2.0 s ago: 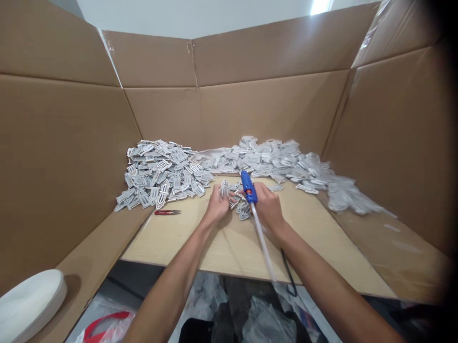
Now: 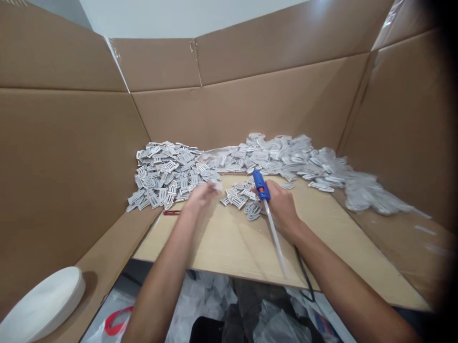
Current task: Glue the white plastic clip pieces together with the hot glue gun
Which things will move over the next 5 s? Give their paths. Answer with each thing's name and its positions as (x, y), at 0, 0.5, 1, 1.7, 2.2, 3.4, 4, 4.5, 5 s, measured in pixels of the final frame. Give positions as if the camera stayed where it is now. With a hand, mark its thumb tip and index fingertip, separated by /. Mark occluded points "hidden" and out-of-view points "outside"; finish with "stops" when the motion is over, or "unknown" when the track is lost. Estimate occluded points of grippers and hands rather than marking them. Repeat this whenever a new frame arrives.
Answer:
blue hot glue gun: (261, 186) (258, 188) (227, 224) (259, 183) hidden (259, 181) stops
white plastic clip: hidden hidden (192, 179) (217, 187) (244, 195) (247, 192) stops
left hand: (213, 172)/(211, 172) (237, 203)/(236, 192) (196, 177)/(193, 176) (224, 187)/(221, 182) (255, 199)/(253, 197) (252, 196)/(255, 191) (255, 195)/(254, 191) stops
right hand: (256, 190)/(259, 192) (249, 195)/(256, 197) (233, 238)/(231, 233) (245, 195)/(251, 193) unknown

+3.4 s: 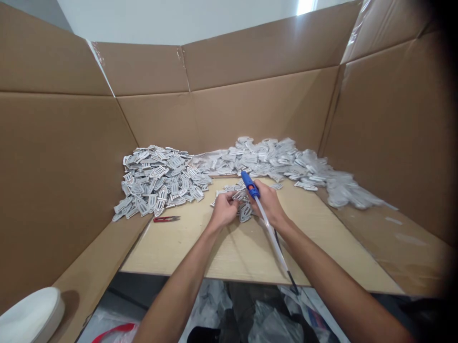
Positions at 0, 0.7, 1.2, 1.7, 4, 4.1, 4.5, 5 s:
blue hot glue gun: (250, 184) (249, 185) (247, 186) (248, 187) (250, 189) (257, 184) (249, 192) (247, 193)
white plastic clip: (238, 195) (238, 195) (238, 196) (238, 195) hidden (225, 193) stops
right hand: (252, 197)/(254, 195) (251, 197)/(253, 195) (250, 198)/(252, 196) (247, 196)/(250, 196) (246, 193)/(249, 197) (248, 187)/(253, 196) (241, 197)/(248, 206) (240, 199)/(249, 210)

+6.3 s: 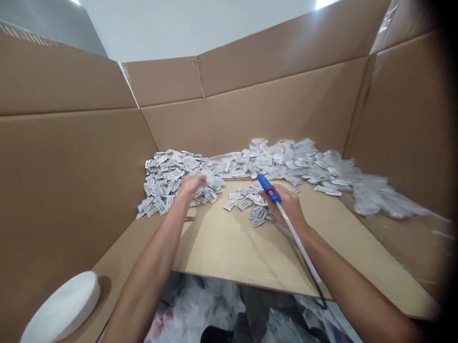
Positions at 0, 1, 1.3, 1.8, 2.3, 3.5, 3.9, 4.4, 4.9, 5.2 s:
blue hot glue gun: (268, 189) (261, 194) (261, 194) (261, 193) (267, 191) (277, 186) (265, 191) (261, 195) (264, 193) (261, 197)
white plastic clip: hidden (214, 193) (219, 200) (234, 202) (242, 198) (248, 203) (250, 201) (252, 203) (245, 197) (239, 193)
left hand: (210, 176)/(205, 175) (218, 198)/(216, 193) (224, 211)/(218, 204) (241, 215)/(236, 214) (258, 207)/(250, 208) (253, 197)/(254, 201) (260, 209)/(258, 201) (263, 207)/(259, 208) (250, 195)/(247, 198) (248, 197)/(243, 195)
right hand: (260, 193)/(268, 199) (254, 196)/(260, 202) (253, 196)/(260, 202) (254, 196)/(259, 202) (258, 200)/(261, 200) (266, 191)/(269, 192) (262, 199)/(268, 201) (259, 204)/(265, 204) (257, 197)/(264, 202) (253, 200)/(256, 205)

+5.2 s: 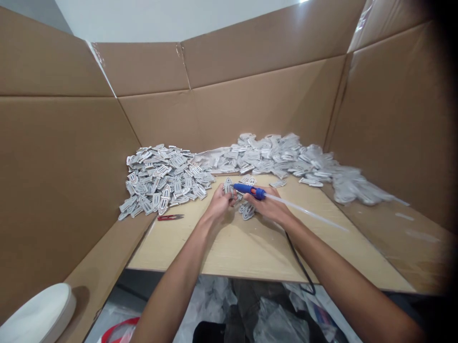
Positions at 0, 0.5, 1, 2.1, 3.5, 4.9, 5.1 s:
blue hot glue gun: (250, 191) (250, 190) (246, 194) (252, 190) (256, 183) (231, 204) (230, 203)
white plastic clip: hidden hidden hidden hidden hidden (214, 184) (208, 176)
right hand: (243, 193)/(246, 199) (243, 194)/(244, 199) (240, 197)/(242, 202) (245, 191)/(253, 205) (248, 187)/(256, 193) (241, 215)/(233, 209) (240, 215)/(234, 209)

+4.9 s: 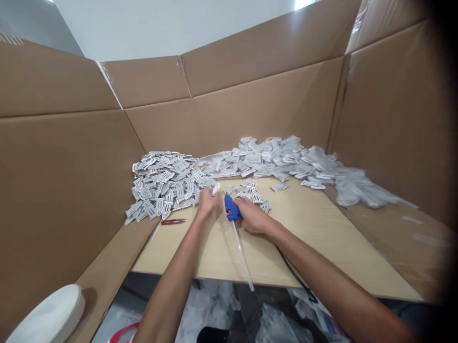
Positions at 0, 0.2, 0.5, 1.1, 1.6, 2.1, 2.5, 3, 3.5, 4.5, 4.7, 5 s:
blue hot glue gun: (232, 208) (231, 207) (230, 207) (254, 185) (259, 181) (253, 184) (249, 188) (248, 189) (247, 193) (252, 189) (255, 187) (248, 194)
white plastic clip: (215, 189) (209, 181) (211, 192) (229, 192) (235, 194) (239, 196) (238, 196) (229, 192) stops
left hand: (220, 192)/(217, 196) (213, 183)/(212, 188) (213, 186)/(214, 187) (242, 194)/(236, 192) (247, 202)/(241, 198) (248, 205)/(245, 200) (249, 202)/(244, 202) (235, 190)/(232, 196) (238, 197)/(233, 192) (232, 195)/(225, 193) unknown
right hand: (242, 219)/(234, 214) (241, 219)/(234, 213) (240, 219)/(233, 213) (240, 193)/(247, 195) (248, 190)/(250, 191) (246, 192)/(249, 193) (245, 199)/(246, 198) (242, 193)/(249, 200) (240, 194)/(243, 202) (246, 192)/(250, 196) (246, 188)/(254, 198) (241, 195)/(251, 207)

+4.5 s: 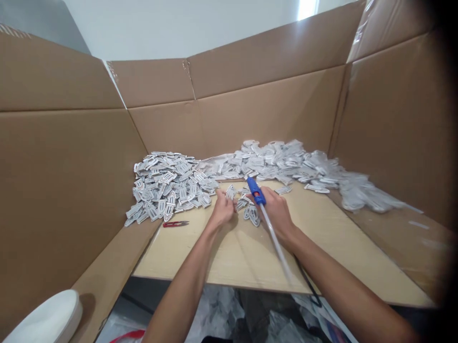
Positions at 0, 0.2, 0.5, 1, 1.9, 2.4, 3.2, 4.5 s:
right hand: (251, 194)/(255, 198) (251, 190)/(259, 200) (246, 197)/(256, 209) (246, 199)/(251, 209) (253, 197)/(257, 200) (254, 190)/(261, 197) (248, 195)/(255, 202) (248, 200)/(251, 203)

